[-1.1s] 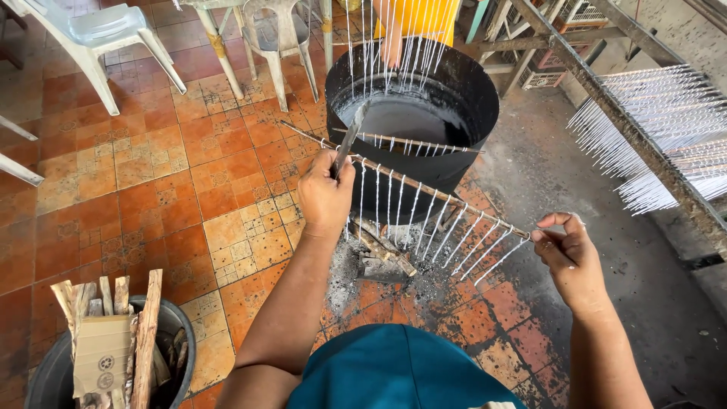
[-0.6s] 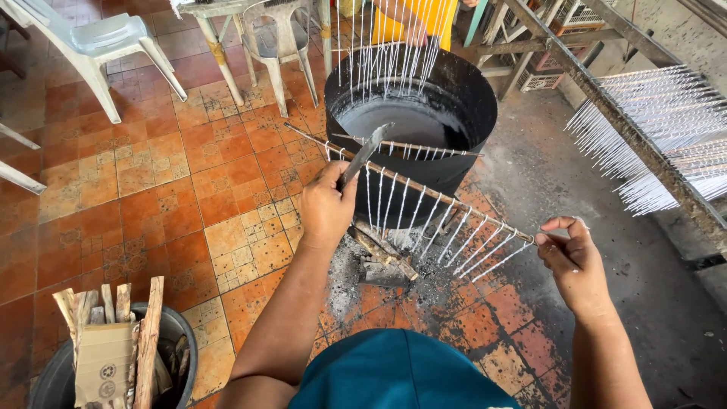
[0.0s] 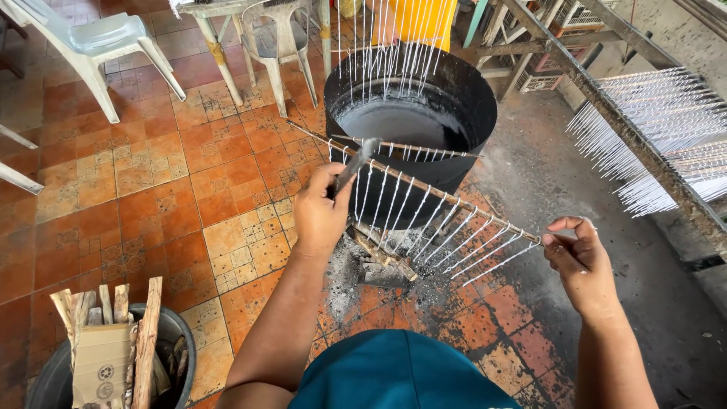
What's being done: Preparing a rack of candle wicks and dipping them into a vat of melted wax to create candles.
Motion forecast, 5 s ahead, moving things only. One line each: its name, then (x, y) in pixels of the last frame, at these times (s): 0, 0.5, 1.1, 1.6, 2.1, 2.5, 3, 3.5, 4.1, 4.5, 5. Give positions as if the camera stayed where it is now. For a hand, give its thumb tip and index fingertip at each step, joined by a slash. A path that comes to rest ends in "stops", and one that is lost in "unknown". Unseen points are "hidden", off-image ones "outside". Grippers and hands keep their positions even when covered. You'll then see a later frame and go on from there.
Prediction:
wooden stick with hanging white wicks: (416, 184) (416, 185) (413, 179) (415, 179) (433, 175) (452, 188) (562, 240) outside outside outside outside
dark metal knife: (354, 166) (382, 171) (370, 159) (364, 167) (277, 89) (328, 76) (449, 110) (628, 189) outside outside outside
left hand: (352, 177)/(346, 168) (360, 184)/(372, 163) (369, 173)/(361, 171) (359, 178)/(354, 174) (291, 117)/(288, 101) (339, 115)/(345, 103) (457, 154)/(461, 150) (623, 203)/(613, 201) outside outside outside
right hand: (546, 241)/(551, 233) (546, 241)/(551, 233) (543, 235)/(549, 227) (547, 229)/(554, 222) (577, 231)/(584, 218) (598, 272)/(609, 264) (717, 348)/outside outside outside outside outside

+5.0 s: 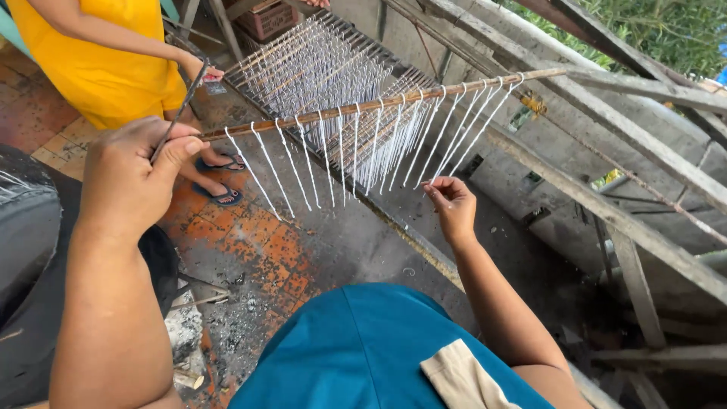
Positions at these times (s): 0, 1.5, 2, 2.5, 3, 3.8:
wooden stick with hanging white wicks: (370, 106) (453, 60) (437, 128) (431, 125) (420, 123) (401, 135)
dark metal knife: (182, 108) (310, 95) hidden hidden hidden hidden
left hand: (195, 137)/(195, 143) (333, 91)/(327, 91) (365, 159)/(358, 161) (371, 161)/(364, 163) (357, 167)/(347, 163) (308, 260)/(300, 257)
right hand: (427, 188)/(431, 188) (482, 175)/(484, 175) (442, 150)/(442, 152) (429, 122)/(430, 130) (418, 120)/(422, 127) (396, 132)/(400, 138)

